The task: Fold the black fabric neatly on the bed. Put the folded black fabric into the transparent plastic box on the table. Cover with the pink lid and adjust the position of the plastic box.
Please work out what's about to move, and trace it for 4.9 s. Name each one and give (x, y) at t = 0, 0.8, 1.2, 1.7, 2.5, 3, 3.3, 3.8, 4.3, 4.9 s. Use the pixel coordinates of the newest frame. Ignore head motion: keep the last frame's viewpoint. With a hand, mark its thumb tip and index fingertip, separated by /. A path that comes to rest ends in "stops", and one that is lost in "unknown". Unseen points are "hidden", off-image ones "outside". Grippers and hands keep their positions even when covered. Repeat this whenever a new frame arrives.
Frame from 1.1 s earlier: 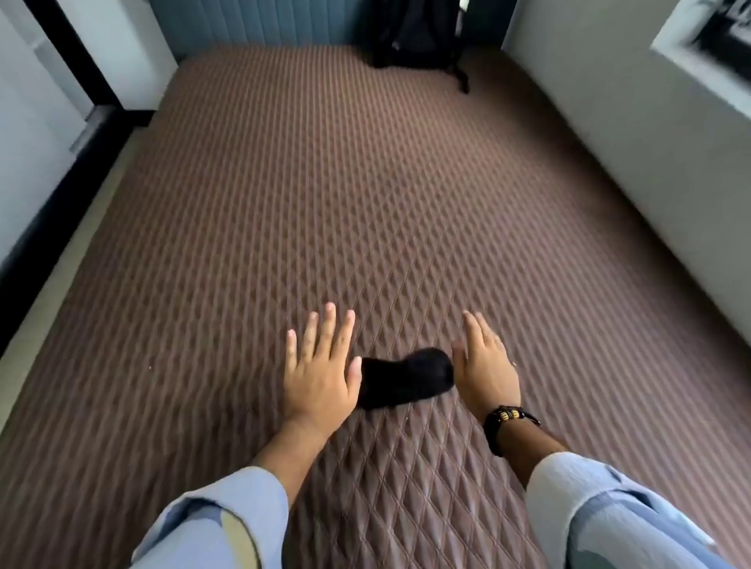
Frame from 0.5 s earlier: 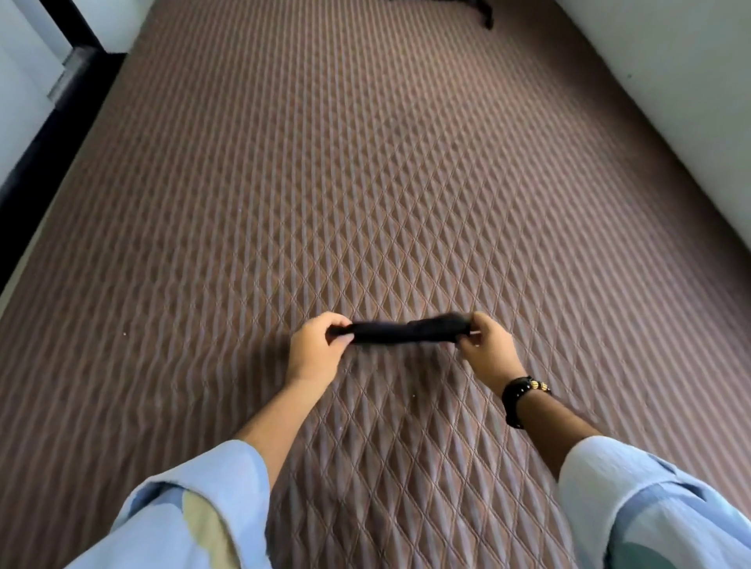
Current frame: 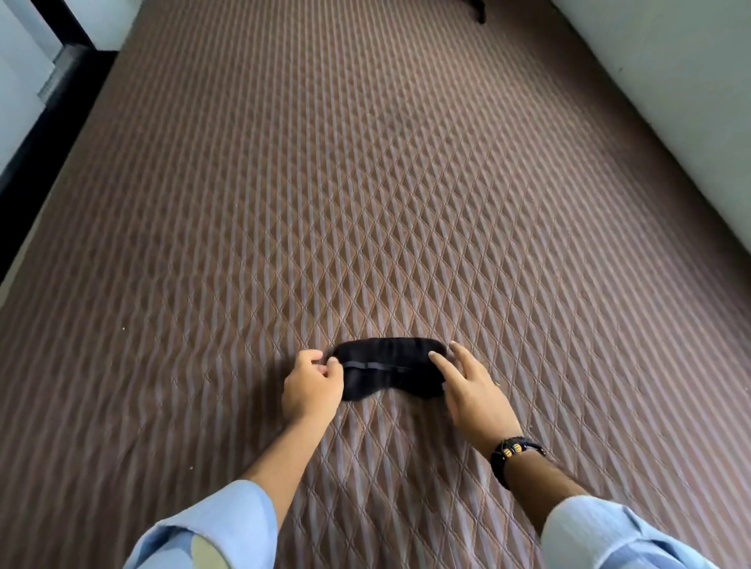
black fabric eye mask: (388, 366) (420, 358) (567, 440) hidden hidden hidden hidden hidden hidden hidden
left hand: (325, 360)/(319, 356) (419, 369)/(389, 348) (587, 451)/(566, 422) unknown
right hand: (450, 385)/(436, 352) (434, 358)/(440, 362) (611, 457)/(596, 453) unknown

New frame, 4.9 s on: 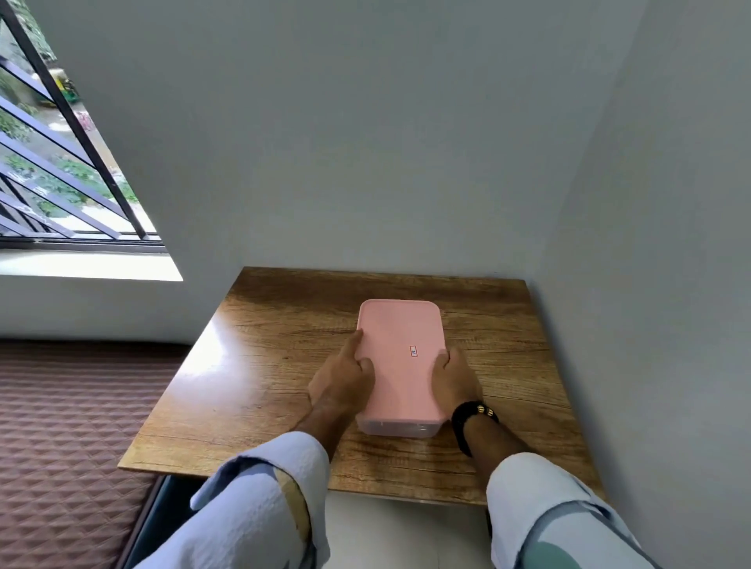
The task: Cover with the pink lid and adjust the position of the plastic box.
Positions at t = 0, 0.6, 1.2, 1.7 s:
left hand: (362, 353)/(357, 326) (368, 327)/(363, 299) (370, 313)/(366, 290) (364, 308)/(368, 296)
right hand: (444, 349)/(442, 357) (437, 304)/(432, 315) stops

